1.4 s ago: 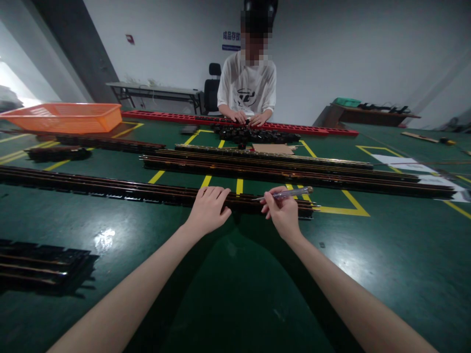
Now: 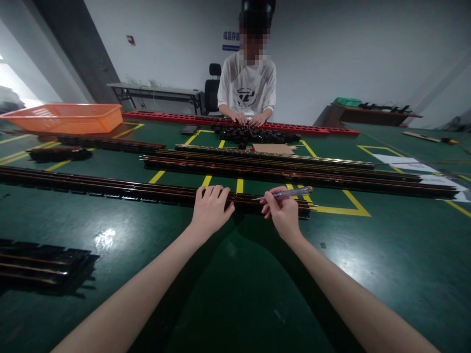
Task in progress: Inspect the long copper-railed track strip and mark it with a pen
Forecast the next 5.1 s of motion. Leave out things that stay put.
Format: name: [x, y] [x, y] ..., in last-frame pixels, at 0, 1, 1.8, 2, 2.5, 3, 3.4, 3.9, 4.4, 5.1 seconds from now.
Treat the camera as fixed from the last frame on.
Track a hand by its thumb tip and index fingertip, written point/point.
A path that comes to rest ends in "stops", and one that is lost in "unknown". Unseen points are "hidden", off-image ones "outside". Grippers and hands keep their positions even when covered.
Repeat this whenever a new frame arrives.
long black copper-railed track strip: [147, 192] [142, 191] [138, 192] [137, 192] [136, 192] stops
left hand: [233, 201]/[229, 191] [225, 199]/[230, 193] [225, 200]/[230, 193] [225, 200]/[230, 192] [223, 200]/[230, 192] [223, 199]/[230, 192] [222, 199]/[230, 192] [224, 200]/[232, 191] [237, 203]/[232, 192] [234, 201]/[231, 191]

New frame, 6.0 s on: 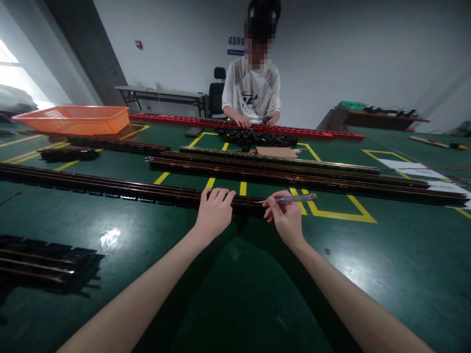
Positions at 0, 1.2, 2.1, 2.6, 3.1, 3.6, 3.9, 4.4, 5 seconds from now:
left hand: [229, 202]/[235, 194] [228, 202]/[234, 196] [229, 203]/[234, 196] [227, 202]/[235, 194] [227, 203]/[235, 195] [227, 203]/[235, 196] [226, 202]/[235, 195] [223, 202]/[234, 196] [238, 206]/[235, 195]

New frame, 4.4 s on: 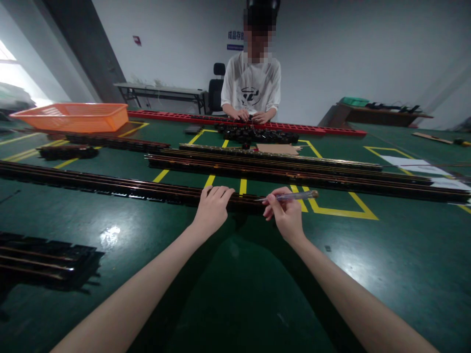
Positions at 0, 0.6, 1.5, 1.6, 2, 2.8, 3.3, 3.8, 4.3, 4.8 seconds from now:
translucent purple pen: [289, 197] [289, 196] [289, 196] [290, 196] [293, 195] [293, 196] [293, 196] [296, 195] [300, 195] [305, 195]
left hand: [223, 200]/[235, 193] [239, 203]/[235, 192] [232, 200]/[236, 192] [231, 200]/[236, 192] stops
right hand: [267, 195]/[270, 199] [267, 195]/[269, 200] [267, 194]/[270, 199] [268, 194]/[270, 199] [271, 193]/[274, 198] [271, 193]/[274, 199] [271, 193]/[274, 200] [274, 191]/[276, 198] [280, 191]/[280, 198] [285, 190]/[287, 196]

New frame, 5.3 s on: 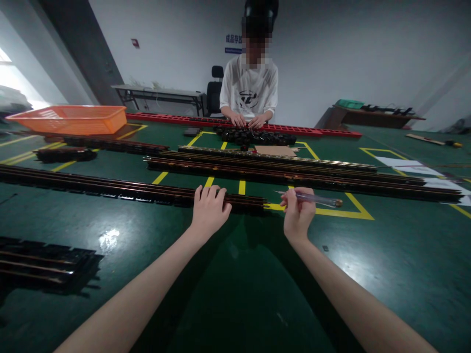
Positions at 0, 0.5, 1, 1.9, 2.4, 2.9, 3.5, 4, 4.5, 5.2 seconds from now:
long black copper-railed track strip: [125, 190] [120, 188] [122, 189] [132, 192] [141, 193] [143, 194] [152, 193] [155, 194] [162, 194] [167, 195]
translucent purple pen: [311, 198] [268, 204] [257, 207] [261, 205] [266, 205] [260, 206] [264, 206] [260, 206] [261, 207] [257, 206]
right hand: [289, 190]/[288, 192] [258, 201]/[262, 201] [255, 208]/[254, 203] [257, 205]/[258, 201] [265, 210]/[264, 203] [259, 207]/[257, 203] [263, 209]/[262, 203] [261, 208]/[259, 201] stops

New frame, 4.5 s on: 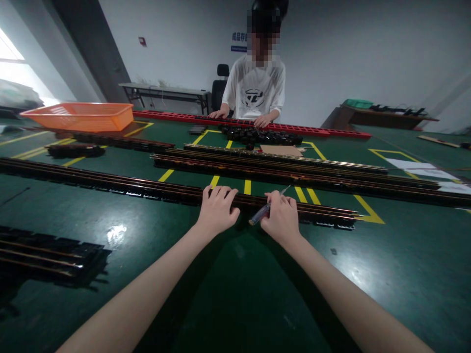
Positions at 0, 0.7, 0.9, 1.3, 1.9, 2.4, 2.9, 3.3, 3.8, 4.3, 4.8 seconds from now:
long black copper-railed track strip: [169, 191] [173, 193] [182, 194] [184, 195] [200, 197] [202, 197] [214, 198] [219, 199] [221, 199] [238, 201] [239, 202]
right hand: [267, 211]/[265, 204] [265, 209]/[262, 202] [268, 210]/[260, 203] [256, 210]/[258, 203] [268, 211]/[258, 203] [256, 207]/[259, 200] [267, 210]/[259, 207] [264, 210]/[259, 204] [258, 207]/[260, 206] [269, 209]/[264, 207] [258, 207]/[263, 204]

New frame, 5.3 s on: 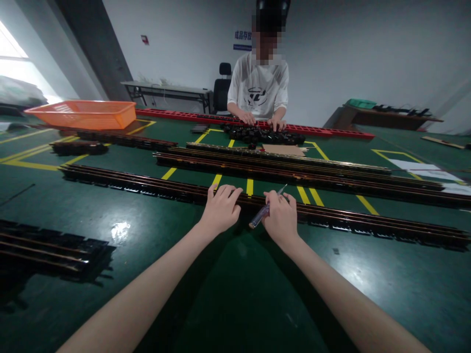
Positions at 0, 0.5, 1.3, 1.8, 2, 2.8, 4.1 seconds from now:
long black copper-railed track strip: [255, 203] [259, 204] [262, 206] [282, 210] [283, 210] [299, 214] [313, 217]

